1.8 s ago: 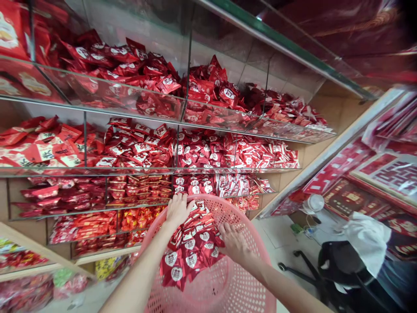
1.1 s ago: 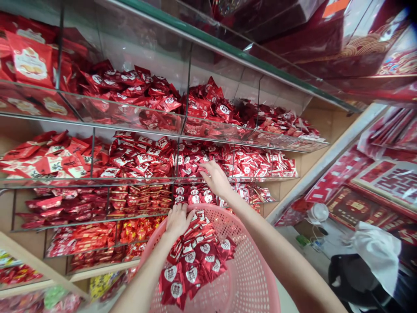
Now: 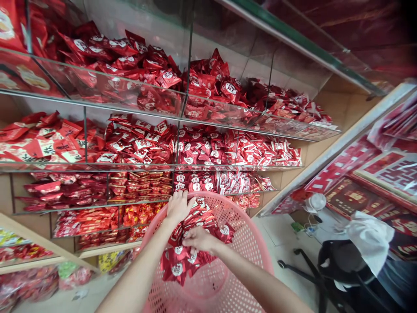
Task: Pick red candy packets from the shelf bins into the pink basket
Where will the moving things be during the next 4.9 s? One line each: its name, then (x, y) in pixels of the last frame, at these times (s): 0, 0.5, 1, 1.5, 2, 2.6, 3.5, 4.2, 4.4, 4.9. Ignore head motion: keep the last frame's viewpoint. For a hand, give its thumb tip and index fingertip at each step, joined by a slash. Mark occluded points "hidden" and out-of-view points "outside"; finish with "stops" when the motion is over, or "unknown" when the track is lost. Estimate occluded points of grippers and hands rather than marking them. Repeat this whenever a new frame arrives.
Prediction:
pink plastic basket: (206, 263) (208, 259) (208, 255) (207, 253) (209, 257) (206, 264) (207, 258) (208, 251) (209, 251) (210, 261)
red candy packet with white heart: (179, 251) (174, 247) stops
red candy packet with white heart: hidden hidden hidden (195, 157) (199, 154) (189, 245) (188, 243) stops
red candy packet with white heart: hidden hidden hidden hidden hidden hidden hidden (186, 154) (187, 154) (196, 157)
right hand: (180, 244)/(186, 245) (181, 238)/(183, 236) (203, 166)/(201, 166) (192, 158)/(197, 164) (209, 150)/(212, 155) (183, 259)/(189, 253) (188, 247)/(187, 247) (185, 155)/(184, 150) (185, 155)/(185, 148) (206, 157)/(204, 157)

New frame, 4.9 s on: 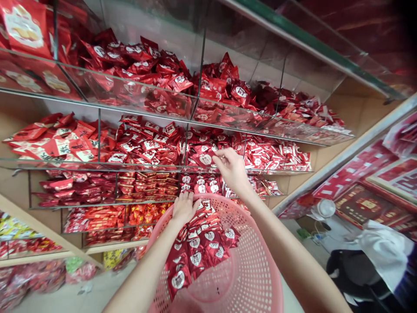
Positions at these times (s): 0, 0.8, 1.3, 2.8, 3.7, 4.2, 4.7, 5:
pink plastic basket: (214, 263) (213, 264) (214, 266) (213, 258) (213, 255) (213, 255) (214, 260) (214, 262)
red candy packet with white heart: (204, 159) (195, 239) stops
red candy packet with white heart: hidden hidden hidden hidden (223, 156) (224, 162) (229, 169) (209, 208)
right hand: (214, 159)/(212, 159) (206, 241)/(206, 243) (191, 304)/(180, 293) (216, 166)/(212, 165) (223, 158)/(223, 154) (230, 158)/(230, 156) (239, 162)/(238, 162) (223, 202)/(220, 205)

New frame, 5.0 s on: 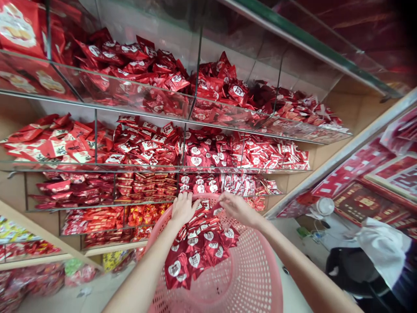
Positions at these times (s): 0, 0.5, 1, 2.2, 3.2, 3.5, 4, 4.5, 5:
red candy packet with white heart: (208, 208) (202, 231) (207, 233) (211, 233) (211, 233) (211, 233) hidden hidden hidden
red candy packet with white heart: hidden hidden hidden hidden (213, 157) (222, 160) (205, 225) (204, 243) hidden
right hand: (222, 202)/(219, 205) (205, 238)/(204, 238) (213, 240)/(208, 235) (225, 275)/(216, 267) (211, 161)/(218, 155) (218, 166)/(228, 153) (202, 224)/(206, 227) (201, 233)/(201, 240) (203, 225)/(208, 237)

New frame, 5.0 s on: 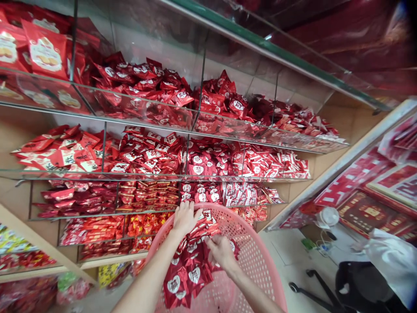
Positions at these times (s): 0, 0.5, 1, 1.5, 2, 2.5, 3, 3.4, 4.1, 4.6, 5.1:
red candy packet with white heart: (198, 170) (198, 168) (205, 166) (191, 251) (179, 261) (176, 259) stops
red candy packet with white heart: hidden hidden hidden hidden hidden hidden hidden (211, 165) (218, 174) (206, 221) (211, 244)
right hand: (206, 236)/(210, 248) (209, 168)/(207, 166) (216, 167)/(216, 168) (196, 243)/(201, 242) (185, 252)/(188, 250) (183, 253)/(183, 250) (210, 205)/(207, 205) (210, 166)/(208, 163) (226, 175)/(224, 175) (219, 231)/(213, 227) (217, 240)/(212, 237)

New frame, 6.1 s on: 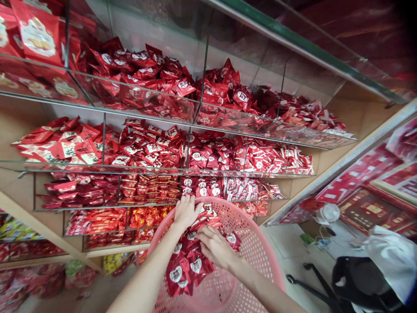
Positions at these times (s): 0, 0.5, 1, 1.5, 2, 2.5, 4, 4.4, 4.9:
red candy packet with white heart: hidden hidden (215, 163) (225, 173) (221, 216) (212, 236) stops
right hand: (204, 243)/(195, 240) (219, 166)/(217, 165) (215, 162)/(214, 162) (236, 177)/(236, 177) (228, 210)/(228, 211) (211, 237)/(210, 233) (212, 232)/(209, 240) (202, 162)/(208, 169) (202, 159)/(204, 165)

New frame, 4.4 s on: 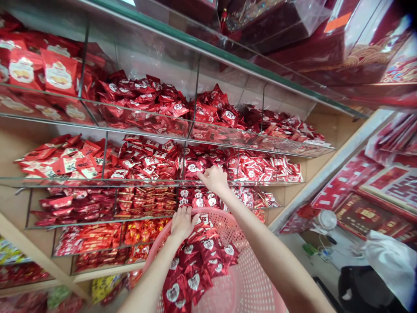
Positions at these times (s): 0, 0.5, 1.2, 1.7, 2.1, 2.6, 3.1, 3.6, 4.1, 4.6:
red candy packet with white heart: (195, 169) (194, 167) (224, 219) (227, 246) stops
red candy packet with white heart: hidden hidden hidden hidden hidden hidden hidden (199, 171) (203, 172) (209, 222)
right hand: (198, 173)/(204, 180) (198, 170)/(200, 175) (234, 220)/(239, 225) (236, 242)/(241, 244) (238, 242)/(240, 247) (236, 229)/(236, 235) (203, 174)/(206, 173) (198, 176)/(203, 171) (208, 167)/(207, 168) (222, 218)/(221, 219)

